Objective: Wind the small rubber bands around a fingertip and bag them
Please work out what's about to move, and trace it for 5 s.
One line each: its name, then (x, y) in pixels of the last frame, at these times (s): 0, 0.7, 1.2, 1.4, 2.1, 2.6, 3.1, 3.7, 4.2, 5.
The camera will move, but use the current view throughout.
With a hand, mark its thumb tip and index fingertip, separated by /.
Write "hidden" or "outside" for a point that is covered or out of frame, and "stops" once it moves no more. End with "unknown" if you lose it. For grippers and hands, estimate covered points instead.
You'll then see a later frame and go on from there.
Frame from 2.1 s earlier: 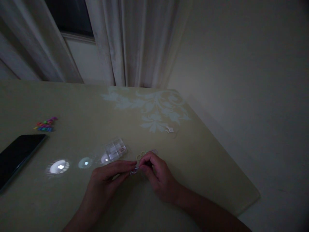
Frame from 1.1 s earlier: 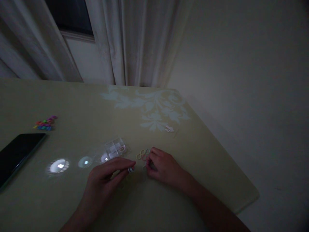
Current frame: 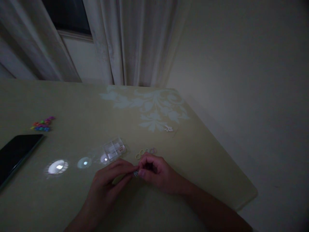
bunch of light blue rubber bands: (136, 173) (131, 169) (135, 173) (131, 169) (130, 170) (130, 171) (131, 173) (120, 163) (131, 171) (128, 168)
left hand: (133, 172)/(139, 169) (129, 167)/(134, 166) (132, 172)/(139, 168) (129, 169)/(135, 165) (126, 168)/(132, 167) (128, 169)/(133, 168) (127, 170)/(133, 169) (118, 164)/(124, 161) (127, 172)/(133, 168) (125, 167)/(131, 164)
right hand: (138, 173)/(141, 174) (152, 161)/(152, 161) (137, 173)/(140, 173) (139, 173)/(141, 170) (149, 173)/(147, 170) (147, 181)/(148, 177) (134, 176)/(138, 174) (129, 184)/(130, 184) (139, 163)/(140, 164) (148, 155)/(149, 156)

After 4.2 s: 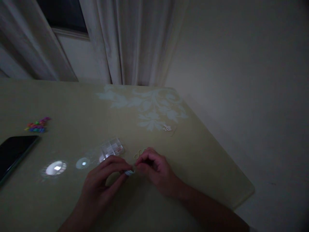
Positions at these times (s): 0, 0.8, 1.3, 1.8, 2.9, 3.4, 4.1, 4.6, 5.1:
bunch of light blue rubber bands: (129, 172) (126, 168) (127, 167) (133, 172) (109, 155) stops
bunch of yellow rubber bands: (138, 154) (138, 154) (138, 154) (138, 154) hidden hidden (130, 174) (125, 170) (128, 175)
left hand: (126, 172)/(131, 169) (124, 168)/(130, 164) (125, 167)/(128, 163) (130, 171)/(136, 167) (108, 169)/(123, 164) (121, 164)/(126, 161) (130, 171)/(134, 165) (124, 168)/(126, 168) (129, 171)/(135, 162)
right hand: (138, 163)/(139, 164) (147, 155)/(147, 156) (147, 155)/(148, 156) (137, 170)/(140, 172) (137, 164)/(136, 161) (140, 163)/(140, 162) (136, 171)/(137, 171) (129, 184)/(130, 181) (138, 166)/(139, 170)

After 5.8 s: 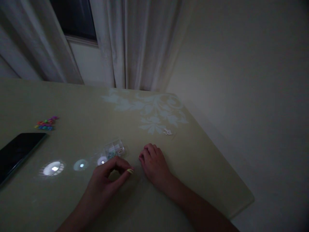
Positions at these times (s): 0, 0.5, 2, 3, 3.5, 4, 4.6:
bunch of yellow rubber bands: (130, 171) (129, 171) (124, 165) (110, 147) stops
bunch of pink and purple rubber bands: hidden hidden hidden hidden (132, 162) (130, 170) (134, 172)
left hand: (130, 167)/(129, 172) (129, 170)/(133, 170) (122, 164)/(124, 162) (122, 165)/(129, 153) (129, 166)/(134, 163) (131, 169)/(125, 174) (130, 173)/(138, 168)
right hand: (141, 157)/(140, 157) (139, 169)/(140, 168) (143, 164)/(147, 164) (141, 167)/(145, 167) (144, 162)/(146, 160) (142, 167)/(140, 166) (135, 174)/(137, 172)

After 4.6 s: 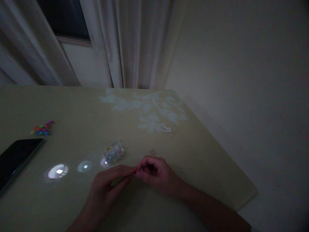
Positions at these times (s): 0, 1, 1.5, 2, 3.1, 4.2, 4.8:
bunch of pink and purple rubber bands: (135, 173) (134, 181) (130, 175) (132, 175) (130, 171) hidden hidden
left hand: (131, 174)/(138, 169) (136, 177)/(134, 179) (131, 173)/(132, 174) (132, 172)/(132, 172) (131, 170)/(128, 175) (112, 139)/(118, 140) (118, 140)/(114, 131)
right hand: (136, 175)/(137, 173) (141, 177)/(142, 176) (148, 155)/(149, 156) (155, 154)/(154, 154) (148, 163)/(149, 163) (162, 132)/(161, 133) (163, 133)/(166, 125)

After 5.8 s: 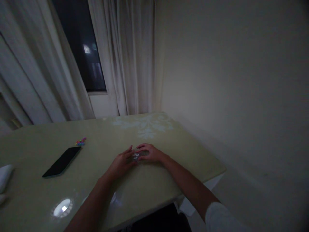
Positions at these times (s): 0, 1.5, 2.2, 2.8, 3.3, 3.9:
clear plastic compartment box: (137, 158) (161, 136) (161, 136) (161, 136) (161, 136) hidden
clear lid with white label: (137, 155) (161, 134) (161, 134) (161, 134) (161, 134) hidden
left hand: (136, 163)/(138, 152) (142, 168)/(144, 162) (142, 168)/(144, 162) (142, 168)/(143, 163) (143, 168)/(144, 163) (130, 159)/(128, 157)
right hand: (138, 161)/(135, 153) (126, 166)/(122, 161) (126, 166)/(123, 161) (126, 166)/(123, 161) (126, 166)/(123, 161) (154, 142)/(155, 133)

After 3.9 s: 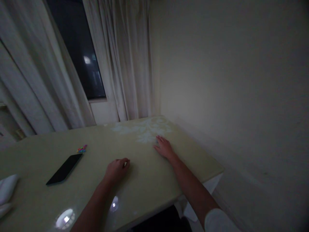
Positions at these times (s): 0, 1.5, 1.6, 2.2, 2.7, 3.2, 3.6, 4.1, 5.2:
clear plastic compartment box: hidden (132, 161) (130, 158) (134, 158) (119, 157) (121, 161) (122, 158) stops
clear lid with white label: hidden (138, 151) (147, 144) (151, 146) stops
left hand: (130, 164)/(128, 162) (133, 166)/(130, 151) (132, 165)/(129, 152) (126, 162)/(136, 153) (125, 158)/(120, 146) (123, 163)/(118, 153) (135, 170)/(134, 166) (135, 162)/(135, 159) (134, 160)/(135, 156)
right hand: (153, 146)/(154, 137) (139, 160)/(140, 145) (144, 152)/(146, 142) (138, 164)/(138, 159) (134, 166)/(135, 154) (138, 167)/(134, 161) (138, 167)/(135, 164) (139, 157)/(134, 159) (139, 160)/(136, 156)

